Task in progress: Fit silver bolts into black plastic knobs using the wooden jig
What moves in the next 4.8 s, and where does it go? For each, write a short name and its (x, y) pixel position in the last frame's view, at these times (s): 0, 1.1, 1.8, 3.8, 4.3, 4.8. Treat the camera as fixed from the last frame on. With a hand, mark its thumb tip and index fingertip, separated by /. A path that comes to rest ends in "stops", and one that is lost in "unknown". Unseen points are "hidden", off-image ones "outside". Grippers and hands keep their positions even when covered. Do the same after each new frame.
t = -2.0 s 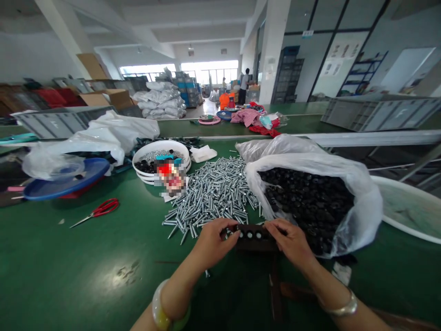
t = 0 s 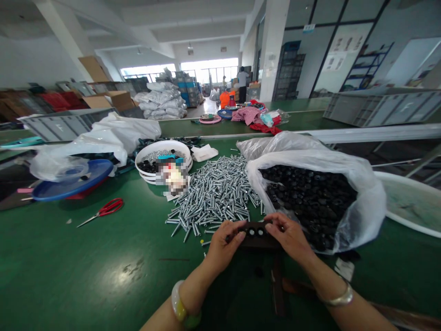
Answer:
hammer with wooden handle: (298, 289) (298, 289) (298, 289) (307, 239) (297, 236) (291, 304)
left hand: (242, 234)/(245, 224) (256, 225)/(256, 225) (252, 224)/(253, 227) (250, 253)/(236, 216) (249, 254)/(234, 215) (255, 241)/(253, 226)
right hand: (267, 221)/(266, 221) (258, 223)/(252, 215) (258, 221)/(249, 215) (339, 288)/(321, 252) (330, 281)/(312, 247) (328, 314)/(310, 302)

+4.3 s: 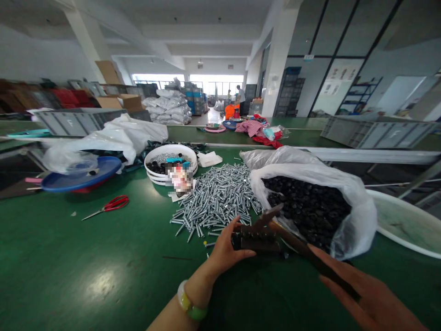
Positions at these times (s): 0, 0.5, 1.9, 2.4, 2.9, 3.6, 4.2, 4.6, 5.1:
hammer with wooden handle: (296, 243) (292, 311) hidden hidden (290, 302) stops
left hand: (253, 256)/(239, 218) (259, 243)/(258, 229) outside (116, 279)/(119, 267) (165, 176)/(164, 166) (237, 224)/(239, 219) (272, 213)/(276, 208) (292, 220)/(296, 215) (286, 202)/(285, 206)
right hand: (327, 281)/(311, 249) (325, 313)/(309, 303) (204, 306)/(202, 294) (232, 261)/(224, 258) unknown

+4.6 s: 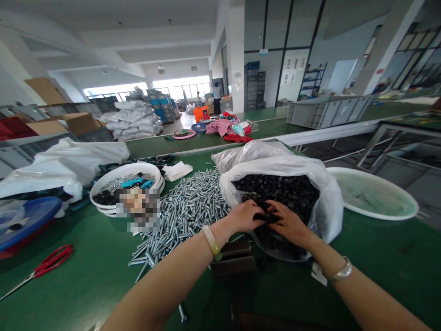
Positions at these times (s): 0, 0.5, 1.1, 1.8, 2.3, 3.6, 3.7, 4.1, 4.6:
black plastic knob: hidden (244, 206) (197, 234) (201, 242) (205, 242) (227, 252) (232, 251) stops
silver bolt: hidden hidden hidden hidden (215, 228) (228, 251) (232, 250) stops
left hand: (264, 223)/(268, 215) (252, 206)/(254, 210) (187, 234)/(194, 229) (203, 246)/(203, 236) (206, 250)/(205, 239) (224, 262)/(223, 250) (227, 262)/(226, 246) (221, 257)/(219, 240) (210, 234)/(211, 224)
right hand: (272, 225)/(266, 204) (272, 217)/(266, 208) (260, 229)/(256, 224) (219, 230)/(212, 230) (203, 238)/(201, 232) (280, 233)/(273, 227) (273, 230)/(268, 223) (265, 228)/(263, 229) (216, 225)/(211, 221)

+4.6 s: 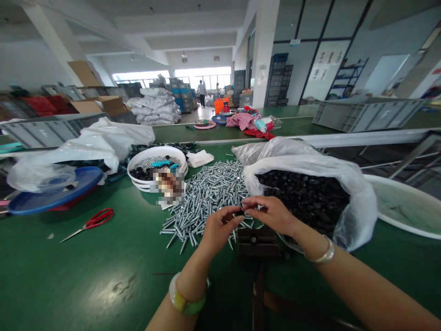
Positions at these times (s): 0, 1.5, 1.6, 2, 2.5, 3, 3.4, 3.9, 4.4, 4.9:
black plastic knob: (238, 213) (233, 221) (237, 224) (234, 228) (247, 240) (252, 239) stops
silver bolt: hidden hidden hidden (234, 228) (247, 240) (252, 239) stops
left hand: (242, 216)/(241, 209) (245, 228)/(237, 207) (246, 231)/(239, 208) (238, 236)/(237, 211) (245, 244)/(245, 230) (236, 265)/(232, 252) (220, 252)/(219, 254) (238, 224)/(237, 224) (247, 221)/(245, 207) (237, 216)/(235, 209)
right hand: (247, 210)/(241, 207) (251, 222)/(239, 217) (256, 229)/(241, 219) (268, 237)/(251, 213) (293, 222)/(284, 216) (309, 247)/(298, 236) (300, 232)/(296, 229) (288, 204)/(286, 203) (242, 213)/(244, 216) (254, 219)/(249, 220)

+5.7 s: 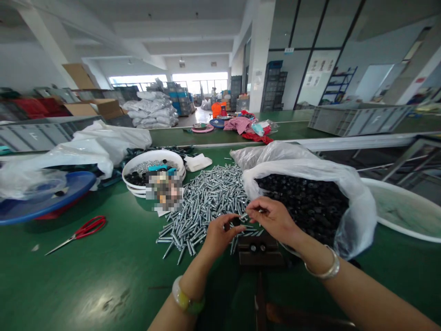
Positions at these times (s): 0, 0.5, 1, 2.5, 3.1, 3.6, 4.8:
black plastic knob: (263, 247) (263, 247) (263, 247) (263, 247) (263, 247) (263, 247) (288, 254)
black plastic knob: (235, 222) (236, 227) (240, 247) (245, 249) stops
black plastic knob: hidden hidden hidden (226, 221) (225, 229) (225, 232) hidden
silver bolt: (263, 247) (263, 247) (263, 247) (263, 247) (263, 247) (263, 247) (288, 254)
silver bolt: (245, 215) (242, 231) (240, 247) (245, 249) stops
left hand: (244, 227)/(241, 218) (251, 233)/(248, 224) (240, 254)/(240, 244) (232, 226)/(230, 217) (235, 232)/(231, 223) (235, 233)/(231, 224) (301, 264)/(290, 250)
right hand: (246, 214)/(245, 217) (239, 231)/(243, 226) (274, 214)/(276, 217) (238, 220)/(243, 225) (246, 222)/(241, 217) (245, 219)/(242, 219) (317, 242)/(315, 245)

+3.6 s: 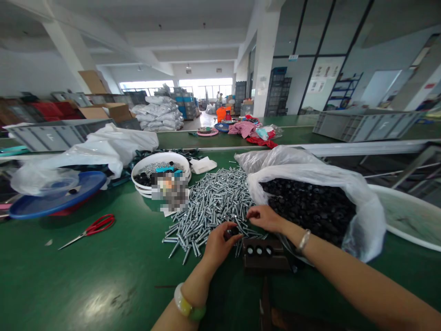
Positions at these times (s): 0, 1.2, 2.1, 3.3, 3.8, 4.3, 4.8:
black plastic knob: (269, 251) (295, 257) hidden (275, 252) stops
black plastic knob: (231, 233) hidden hidden (247, 251) stops
silver bolt: (269, 251) (295, 257) hidden (275, 252) stops
silver bolt: (245, 219) hidden hidden (247, 251) stops
left hand: (240, 234)/(236, 225) (307, 268)/(297, 253) (292, 256)/(282, 245) (287, 210)/(288, 207) (293, 216)/(295, 215) (269, 192)/(275, 191) (281, 200)/(280, 198)
right hand: (251, 221)/(247, 221) (324, 246)/(322, 250) (316, 252)/(316, 256) (304, 220)/(299, 218) (332, 201)/(321, 201) (297, 205)/(296, 202) (317, 205)/(309, 202)

